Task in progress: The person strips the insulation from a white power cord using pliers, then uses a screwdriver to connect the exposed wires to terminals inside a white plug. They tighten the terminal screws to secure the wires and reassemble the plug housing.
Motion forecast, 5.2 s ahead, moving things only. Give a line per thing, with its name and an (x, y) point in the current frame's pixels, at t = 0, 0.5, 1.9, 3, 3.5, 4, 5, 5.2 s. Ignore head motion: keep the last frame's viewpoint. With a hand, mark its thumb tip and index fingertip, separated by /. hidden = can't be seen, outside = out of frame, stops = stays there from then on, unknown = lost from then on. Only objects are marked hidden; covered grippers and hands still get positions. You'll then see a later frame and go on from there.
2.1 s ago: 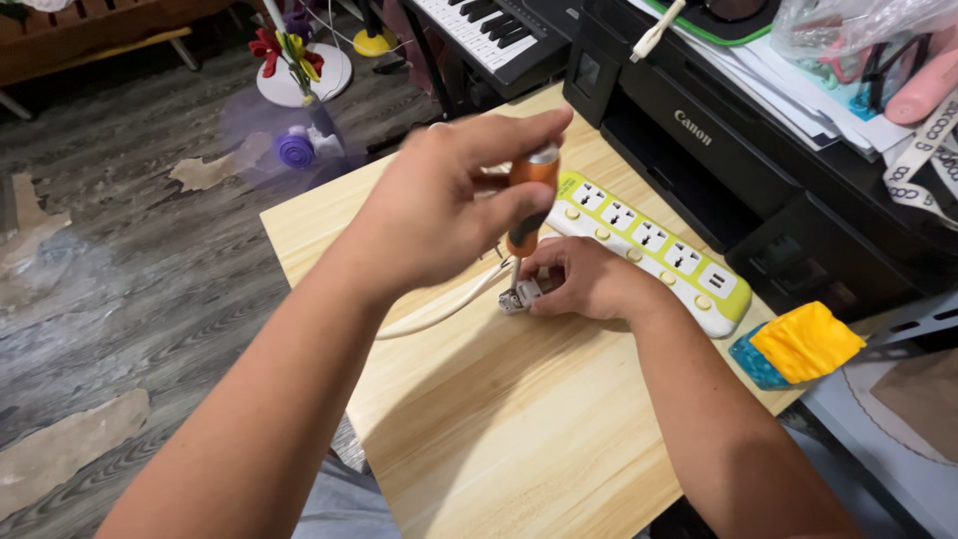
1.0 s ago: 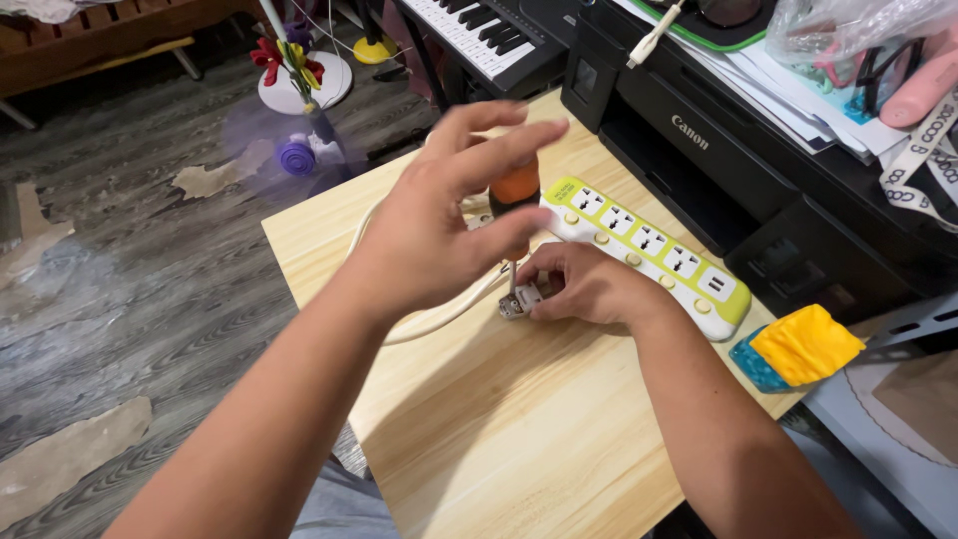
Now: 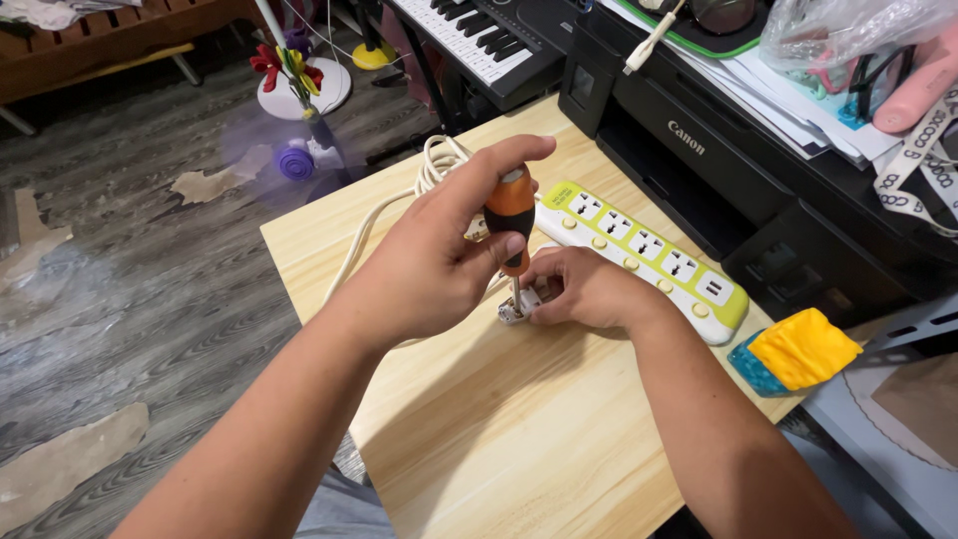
orange and black screwdriver: (510, 225) (528, 246) (503, 242) (526, 229) (515, 250) (531, 236) (540, 234) (482, 168)
left hand: (517, 242)/(547, 144) (530, 236)/(563, 147) (530, 219)/(540, 155) (532, 224)/(565, 143) (537, 229)/(554, 155) (533, 219)/(563, 145) (552, 257)/(602, 160) (480, 199)/(472, 91)

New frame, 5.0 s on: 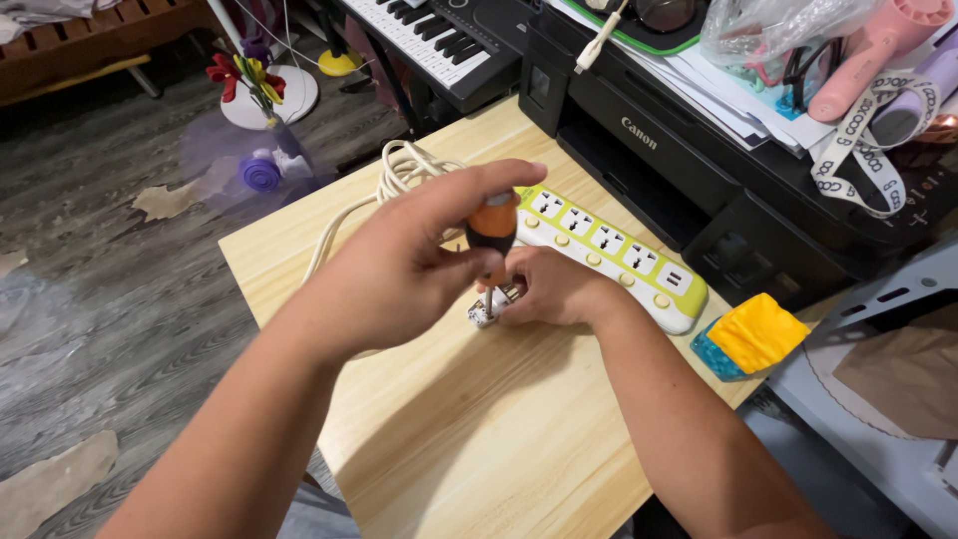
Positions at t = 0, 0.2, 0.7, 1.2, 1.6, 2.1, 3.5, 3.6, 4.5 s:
orange and black screwdriver: (491, 240) (425, 178) (405, 359) (458, 371) stops
white plug: (489, 307) (492, 305) (515, 273) (491, 290) (485, 298) (481, 281) stops
white power cord: (395, 177) (395, 177) (395, 177) (369, 196) (371, 191) (343, 191) (328, 184) stops
left hand: (499, 262)/(539, 166) (420, 209)/(401, 104) (392, 384)/(352, 378) (443, 290)/(431, 289) (453, 278)/(458, 273) (449, 280)/(453, 279) (475, 301)/(469, 289) stops
right hand: (496, 323)/(485, 292) (506, 321)/(491, 292) (527, 297)/(513, 259) (504, 310)/(486, 277) (502, 314)/(482, 288) (504, 304)/(476, 264) (507, 288)/(469, 254) (507, 288)/(469, 254) (502, 296)/(473, 255)

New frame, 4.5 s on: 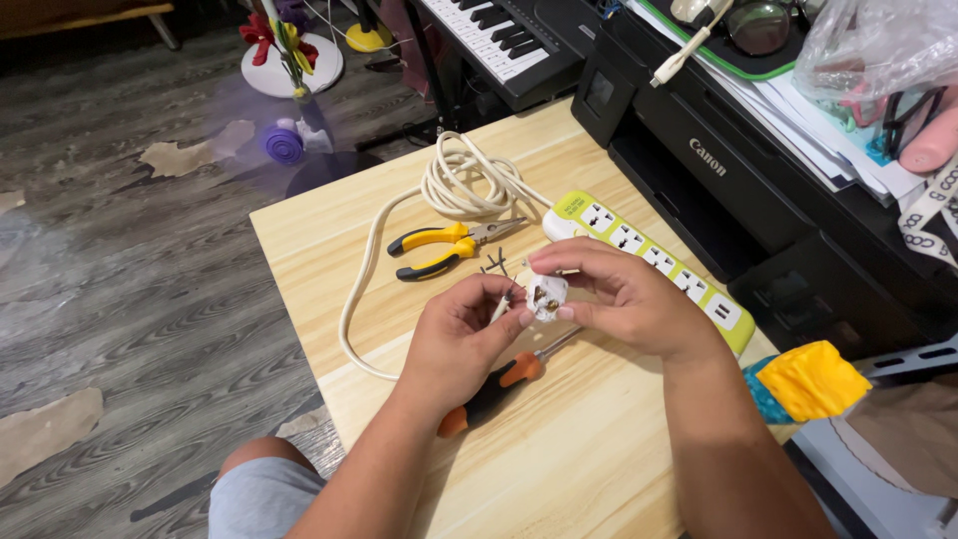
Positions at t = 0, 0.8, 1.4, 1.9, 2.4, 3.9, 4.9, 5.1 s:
white plug: (546, 296) (527, 301) stops
left hand: (528, 316)/(525, 299) (516, 298)/(521, 293) (518, 293)/(520, 290) (519, 295)/(524, 288) (512, 291)/(516, 285) (527, 327)/(527, 328) (524, 325)/(526, 321) (524, 315)/(524, 315)
right hand: (562, 314)/(537, 267) (551, 295)/(546, 268) (534, 292)/(534, 283) (535, 280)/(539, 275) (570, 269)/(552, 260) (545, 318)/(539, 316) stops

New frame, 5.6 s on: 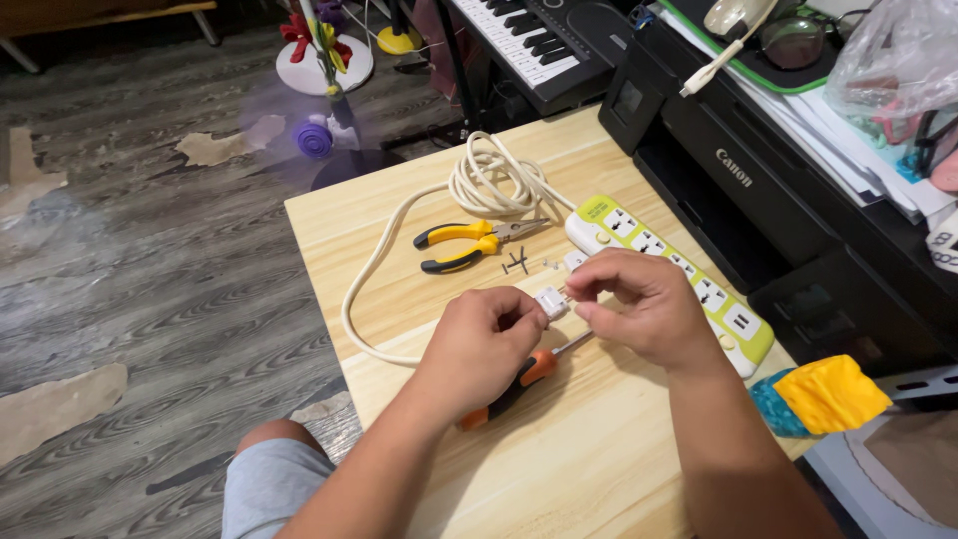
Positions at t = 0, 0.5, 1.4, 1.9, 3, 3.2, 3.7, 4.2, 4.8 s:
left hand: (542, 317)/(537, 331) (543, 322)/(541, 326) (544, 326)/(546, 320) (538, 333)/(543, 331) (545, 343)/(549, 336) (547, 343)/(549, 336) (542, 324)/(544, 322) (523, 325)/(523, 321) (521, 316)/(518, 317)
right hand: (581, 311)/(572, 285) (564, 317)/(561, 309) (560, 310)/(560, 305) (588, 303)/(575, 293) (565, 330)/(561, 331) (564, 327)/(562, 328) (557, 314)/(551, 310) (560, 324)/(540, 287) (568, 319)/(558, 272)

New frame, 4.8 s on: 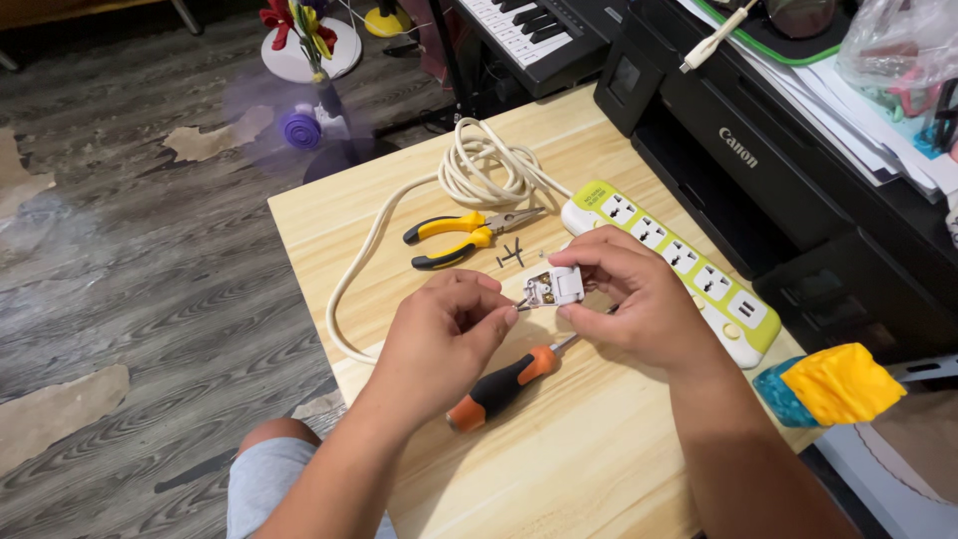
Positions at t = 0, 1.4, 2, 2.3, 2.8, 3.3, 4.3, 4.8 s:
white plug: (554, 287) (548, 296) (546, 295) (547, 298) (544, 304) (544, 303) (545, 297) (538, 288)
left hand: (513, 313)/(510, 313) (519, 319)/(511, 324) (518, 317)/(508, 323) (519, 320)/(506, 326) (511, 323)/(502, 326) (511, 323)/(510, 324) (504, 311)/(506, 296) (497, 303)/(510, 287)

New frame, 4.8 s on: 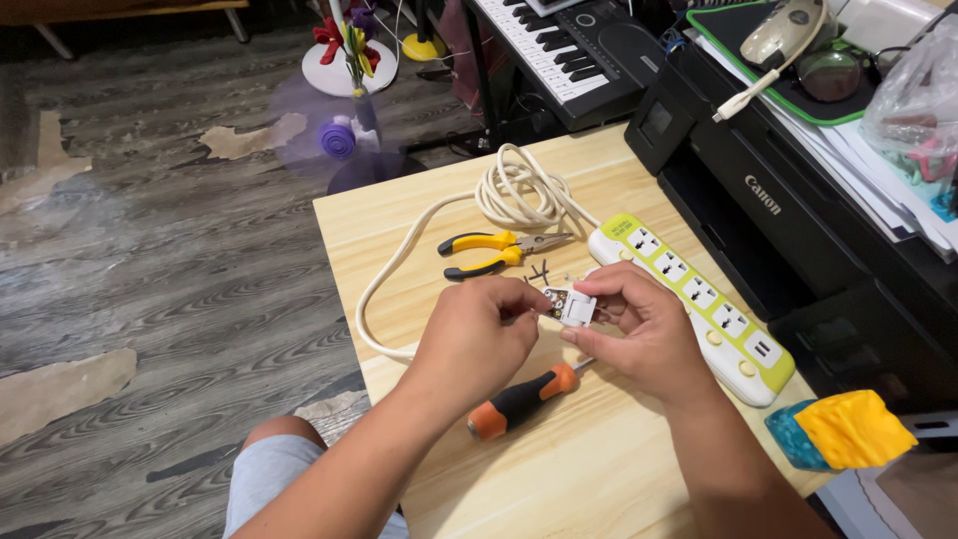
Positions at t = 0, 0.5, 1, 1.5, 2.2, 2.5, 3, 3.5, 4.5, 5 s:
left hand: (532, 317)/(544, 303) (533, 317)/(545, 302) (532, 312)/(547, 298) (537, 301)/(541, 297) (539, 300)/(540, 297) (540, 298)/(540, 296) (538, 300)/(543, 298) (548, 309)/(538, 293) (542, 316)/(544, 308) (541, 308)/(540, 306)
right hand: (572, 337)/(577, 291) (572, 335)/(578, 289) (572, 332)/(574, 286) (574, 326)/(571, 280) (579, 320)/(576, 276) (579, 321)/(574, 277) (581, 322)/(571, 279) (585, 315)/(570, 277) (584, 323)/(573, 280) (583, 327)/(571, 285)

